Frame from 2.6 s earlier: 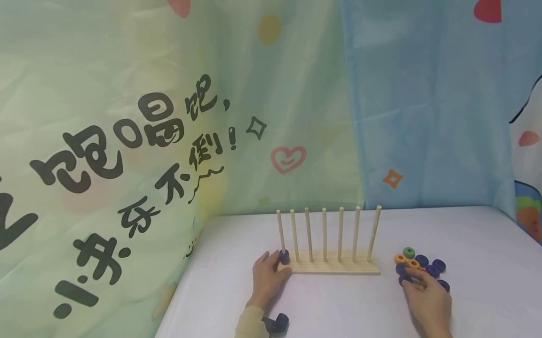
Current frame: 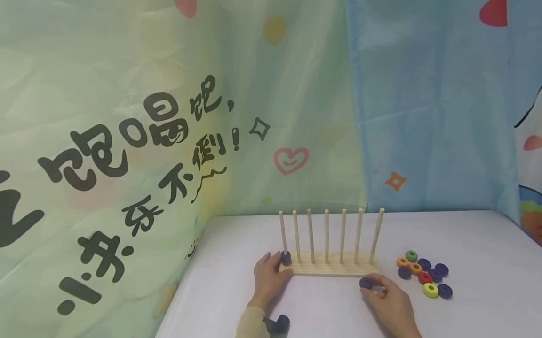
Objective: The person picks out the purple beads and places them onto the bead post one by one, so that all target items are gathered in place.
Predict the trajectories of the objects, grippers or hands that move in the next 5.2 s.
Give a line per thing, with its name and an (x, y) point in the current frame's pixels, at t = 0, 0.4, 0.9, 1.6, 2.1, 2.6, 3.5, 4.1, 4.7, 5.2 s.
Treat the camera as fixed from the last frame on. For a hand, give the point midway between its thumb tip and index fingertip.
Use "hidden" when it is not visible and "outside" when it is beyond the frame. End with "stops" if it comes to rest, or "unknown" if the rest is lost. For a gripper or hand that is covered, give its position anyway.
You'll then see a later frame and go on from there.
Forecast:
purple bead: (366, 284) (358, 284) (347, 289) (340, 288) (333, 283) (336, 261) (321, 240) (313, 233) (304, 225) (297, 216)
right hand: (368, 280) (362, 280) (351, 285) (343, 283) (337, 279) (339, 257) (325, 238) (318, 231) (309, 224) (303, 214)

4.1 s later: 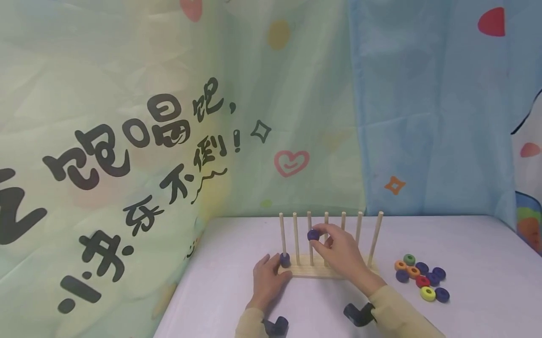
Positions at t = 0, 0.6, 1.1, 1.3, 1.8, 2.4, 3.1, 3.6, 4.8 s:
purple bead: (313, 235) (305, 227) (298, 218) (296, 212) (287, 213) (280, 212) (282, 252) stops
right hand: (318, 234) (309, 226) (304, 216) (303, 212) (294, 211) (287, 209) (287, 213) (289, 211) (303, 240)

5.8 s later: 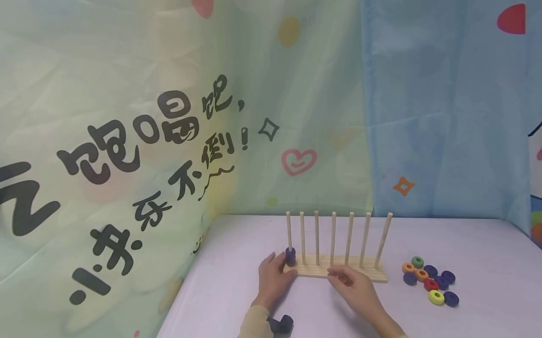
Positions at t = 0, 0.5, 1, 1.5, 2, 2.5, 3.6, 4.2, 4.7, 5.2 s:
right hand: (332, 269) (351, 272) (357, 274) (379, 274) (399, 272) (427, 275) (455, 288) (457, 290) (454, 291) (459, 292)

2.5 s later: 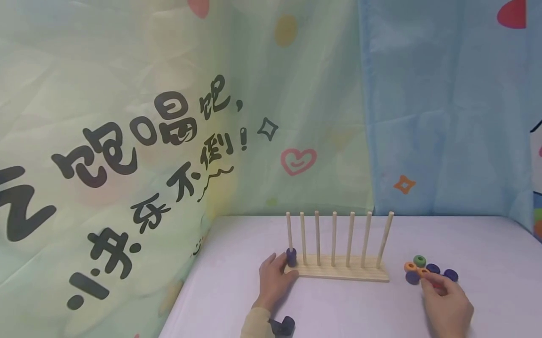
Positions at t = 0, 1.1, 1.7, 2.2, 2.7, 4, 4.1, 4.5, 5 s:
purple bead: hidden (454, 296) (453, 293) (453, 293) (457, 293) (420, 278) (415, 277) (396, 279) (375, 282)
right hand: (429, 274) (458, 287) (460, 289) (457, 290) (462, 291) (425, 272) (419, 272) (398, 276) (377, 278)

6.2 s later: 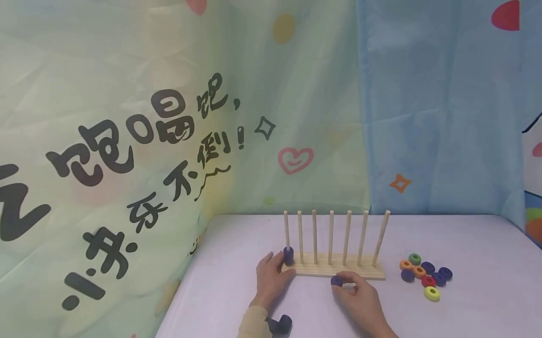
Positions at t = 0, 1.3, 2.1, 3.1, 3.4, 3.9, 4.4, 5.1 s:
purple bead: (337, 281) (316, 262) (312, 242) (303, 225) (299, 219) (293, 211) (287, 209) (286, 211)
right hand: (340, 277) (319, 259) (315, 239) (307, 224) (304, 217) (298, 210) (292, 207) (291, 209)

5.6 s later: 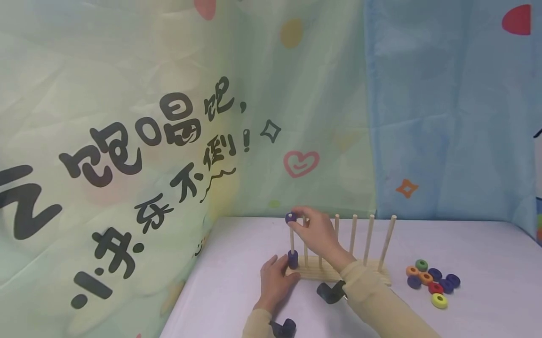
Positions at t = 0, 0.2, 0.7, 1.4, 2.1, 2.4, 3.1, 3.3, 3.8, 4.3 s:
purple bead: (291, 218) (292, 250) stops
right hand: (296, 216) (297, 216) (301, 217) (319, 248) (352, 266) (366, 269) (381, 272) (392, 272) (412, 273) (416, 276)

